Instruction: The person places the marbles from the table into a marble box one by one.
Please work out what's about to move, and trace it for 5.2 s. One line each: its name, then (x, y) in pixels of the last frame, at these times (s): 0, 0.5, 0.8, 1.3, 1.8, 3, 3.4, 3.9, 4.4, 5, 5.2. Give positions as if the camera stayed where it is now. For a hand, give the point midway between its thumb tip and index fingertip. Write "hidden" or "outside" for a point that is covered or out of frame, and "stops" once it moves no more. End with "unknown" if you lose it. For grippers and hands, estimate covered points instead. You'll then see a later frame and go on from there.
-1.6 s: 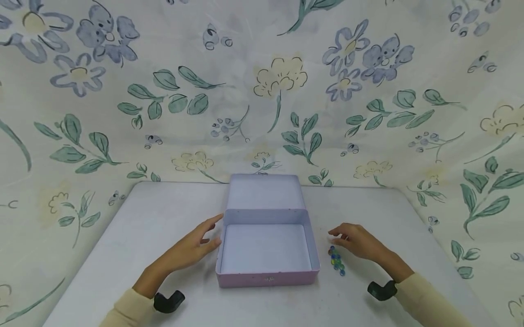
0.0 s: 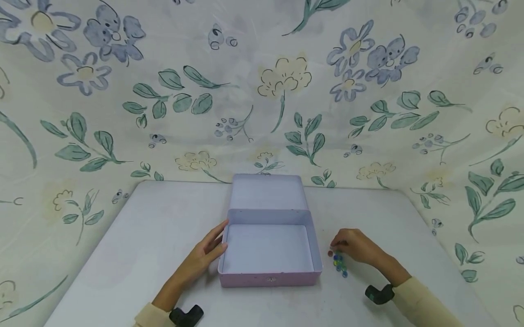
blue marble: (334, 248) hidden hidden hidden hidden hidden hidden (264, 245) stops
right hand: (319, 247) (319, 238) (308, 229) (282, 227) (258, 228) (243, 240) (243, 244) (241, 231) (256, 221) (305, 225) (314, 230)

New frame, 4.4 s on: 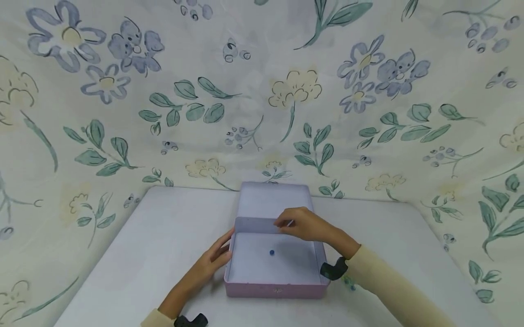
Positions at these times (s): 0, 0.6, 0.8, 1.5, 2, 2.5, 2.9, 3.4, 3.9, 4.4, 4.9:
reddish-brown marble: (338, 265) (338, 265) (338, 265) (338, 265) (337, 265) (336, 263) (338, 253) (333, 239) (319, 230) (297, 229) (277, 234)
right hand: (264, 228) (313, 234) (322, 240) (322, 261) (320, 264) (321, 261) (324, 252) (317, 239) (305, 230) (282, 229) (262, 233)

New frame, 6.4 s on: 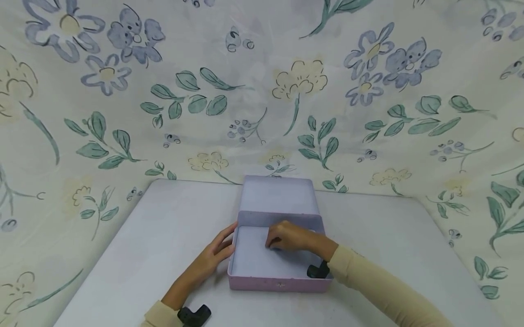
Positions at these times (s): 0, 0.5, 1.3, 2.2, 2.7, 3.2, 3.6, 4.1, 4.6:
right hand: (255, 246) (254, 245) (287, 225) (330, 247) (334, 259) (333, 260) (331, 261) (332, 259) (333, 250)

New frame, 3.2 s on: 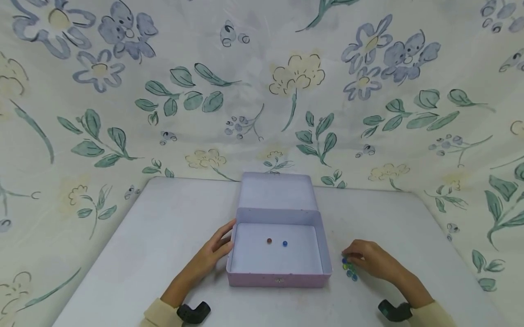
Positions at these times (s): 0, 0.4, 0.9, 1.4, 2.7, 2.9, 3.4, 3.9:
pale green marble: (346, 256) (346, 256) (347, 255) (346, 246) (302, 225) (293, 224) (281, 218) (276, 219)
right hand: (331, 257) (330, 257) (330, 255) (331, 246) (289, 227) (280, 225) (269, 220) (263, 221)

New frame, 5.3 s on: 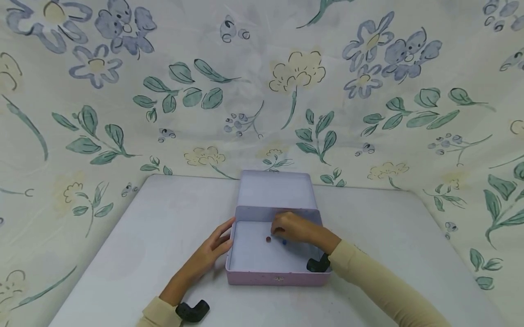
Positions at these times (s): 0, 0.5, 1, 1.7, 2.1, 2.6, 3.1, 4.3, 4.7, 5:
dark blue marble: (339, 256) (339, 256) (339, 256) (339, 256) (339, 256) (339, 256) (339, 256) (338, 254) (337, 248) (334, 242)
right hand: (260, 233) (259, 235) (263, 223) (303, 224) (318, 233) (326, 245) (323, 253) (323, 252) (322, 247) (320, 242)

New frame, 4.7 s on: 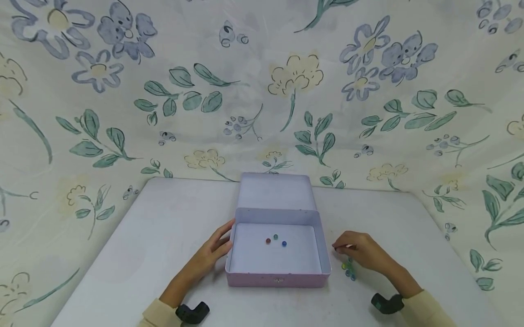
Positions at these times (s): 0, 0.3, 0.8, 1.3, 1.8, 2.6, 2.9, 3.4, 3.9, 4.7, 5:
dark blue marble: (336, 249) (333, 244) (326, 233) (312, 224) (287, 222) (264, 230) (264, 231) (267, 238) stops
right hand: (321, 248) (319, 243) (312, 233) (298, 226) (274, 224) (251, 231) (251, 232) (252, 238) (252, 238) (270, 227) (293, 228)

